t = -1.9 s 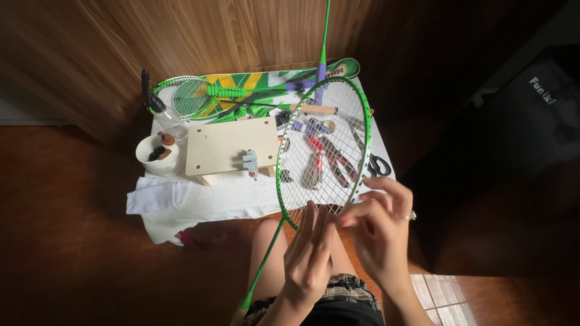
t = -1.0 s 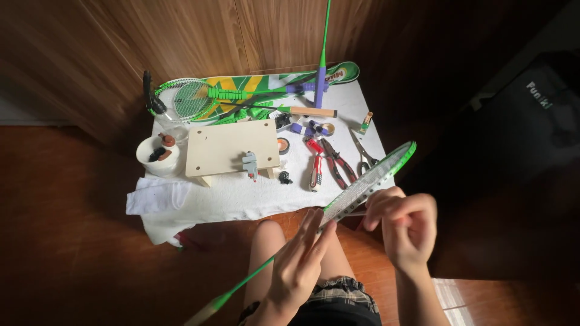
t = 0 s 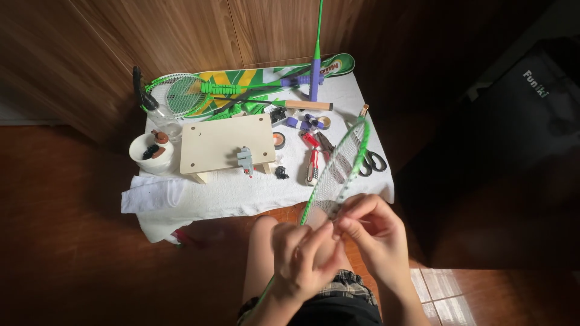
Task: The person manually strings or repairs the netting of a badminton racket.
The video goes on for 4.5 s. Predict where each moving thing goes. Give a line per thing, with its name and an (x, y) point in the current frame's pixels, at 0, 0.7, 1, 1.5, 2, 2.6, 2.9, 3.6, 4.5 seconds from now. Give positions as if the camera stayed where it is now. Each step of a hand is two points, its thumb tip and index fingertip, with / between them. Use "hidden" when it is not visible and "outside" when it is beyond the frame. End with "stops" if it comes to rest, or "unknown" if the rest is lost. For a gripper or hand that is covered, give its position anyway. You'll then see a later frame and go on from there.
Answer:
green and white badminton racket with wooden handle: (333, 184) (326, 179) (332, 180) (302, 171) (298, 172) (305, 173) (303, 175) (312, 171) (318, 170)
left hand: (333, 233)/(324, 220) (336, 235)/(333, 210) (326, 230)/(323, 211) (316, 226)/(318, 211) (319, 225)/(323, 213) (325, 229)/(329, 219) (326, 228)/(330, 216) (323, 223)/(328, 209) (328, 229)/(332, 218)
right hand: (342, 222)/(348, 218) (393, 241)/(392, 242) (374, 222)/(379, 221) (350, 218)/(352, 208) (346, 215)/(353, 211) (347, 215)/(360, 203) (349, 207)/(350, 212) (359, 212)/(360, 199) (364, 205)/(363, 207)

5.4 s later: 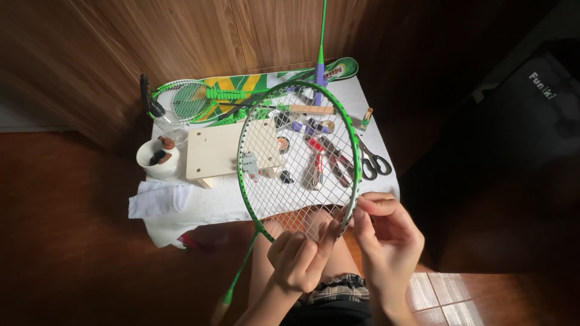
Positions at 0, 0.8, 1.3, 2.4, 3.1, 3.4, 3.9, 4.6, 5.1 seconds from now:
green and white badminton racket with wooden handle: (296, 168) (294, 159) (295, 160) (291, 158) (302, 163) (303, 162) (302, 165) (315, 182) (309, 182)
left hand: (324, 226)/(333, 219) (320, 223)/(333, 219) (319, 221)/(335, 218) (318, 222)/(335, 218) (322, 223)/(340, 221) (323, 224)/(340, 220) (325, 226)/(341, 222) (332, 239)/(344, 230) (326, 238)/(337, 229)
right hand: (359, 211)/(360, 205) (366, 212)/(365, 205) (366, 205)/(364, 200) (366, 206)/(365, 201) (369, 208)/(370, 203) (369, 207)/(371, 205) (371, 205)/(373, 207) (369, 218)/(367, 200) (362, 218)/(365, 208)

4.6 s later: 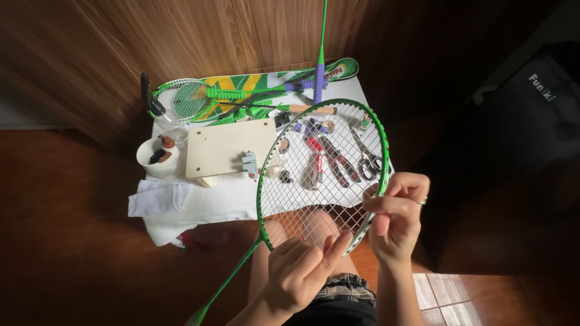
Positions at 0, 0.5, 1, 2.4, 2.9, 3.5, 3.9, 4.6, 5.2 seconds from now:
green and white badminton racket with wooden handle: (317, 183) (311, 184) (268, 145) (282, 131) (288, 121) (287, 135) (282, 140) stops
left hand: (333, 241)/(346, 232) (328, 239)/(339, 231) (282, 202)/(280, 187) (223, 156)/(234, 137) (229, 140)/(240, 124) (221, 96)/(238, 78) (218, 94)/(246, 91) (217, 92)/(258, 91) (220, 90)/(264, 92)
right hand: (372, 220)/(370, 202) (365, 220)/(368, 210) (281, 259)/(278, 234) (307, 244)/(300, 237) (297, 229)/(287, 222) (298, 235)/(290, 235) (379, 139)/(362, 138) (331, 75)/(292, 85) (328, 80)/(293, 76)

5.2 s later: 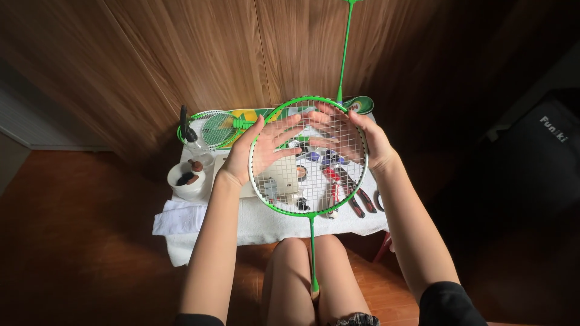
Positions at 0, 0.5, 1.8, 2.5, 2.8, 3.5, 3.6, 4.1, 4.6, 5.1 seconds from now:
left hand: (260, 117)/(295, 119) (260, 121)/(289, 121) (258, 123)/(282, 113) (258, 122)/(290, 116) (258, 122)/(289, 116) (258, 123)/(287, 115) (259, 125)/(282, 116) (259, 129)/(269, 111) stops
right hand: (351, 111)/(319, 107) (352, 115)/(336, 99) (348, 114)/(336, 95) (353, 114)/(338, 93) (353, 115)/(333, 93) (354, 116)/(334, 95) (353, 115)/(337, 97) (352, 117)/(342, 95) (356, 118)/(334, 95) (355, 115)/(335, 94)

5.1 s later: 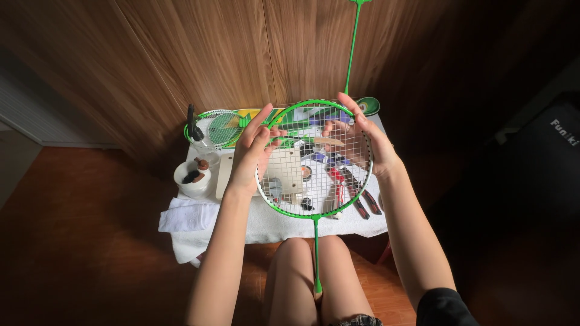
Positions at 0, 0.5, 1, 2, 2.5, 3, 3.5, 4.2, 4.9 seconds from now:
left hand: (264, 130)/(269, 108) (264, 128)/(278, 109) (262, 127)/(279, 107) (267, 127)/(280, 111) (266, 127)/(284, 111) (267, 127)/(277, 111) (263, 126)/(290, 114) (264, 128)/(282, 112) (266, 132)/(272, 118)
right hand: (360, 115)/(340, 93) (362, 115)/(338, 97) (363, 116)/(339, 97) (366, 116)/(341, 97) (368, 116)/(338, 100) (365, 117)/(338, 101) (364, 117)/(330, 109) (363, 119)/(344, 100) (361, 119)/(346, 96)

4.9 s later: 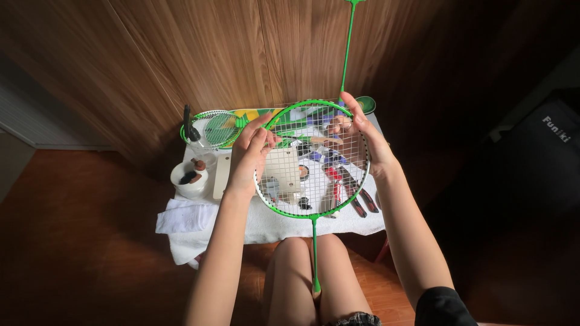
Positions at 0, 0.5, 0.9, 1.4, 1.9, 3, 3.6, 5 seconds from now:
left hand: (264, 130)/(270, 117) (259, 125)/(294, 143) (261, 126)/(286, 142) (260, 128)/(277, 142) (259, 128)/(275, 142) (257, 127)/(285, 134) (260, 129)/(280, 134) (266, 125)/(303, 144)
right hand: (358, 117)/(343, 95) (357, 113)/(324, 108) (358, 113)/(329, 103) (355, 112)/(334, 99) (356, 116)/(341, 100) (351, 118)/(344, 97) (354, 116)/(343, 98) (366, 112)/(332, 107)

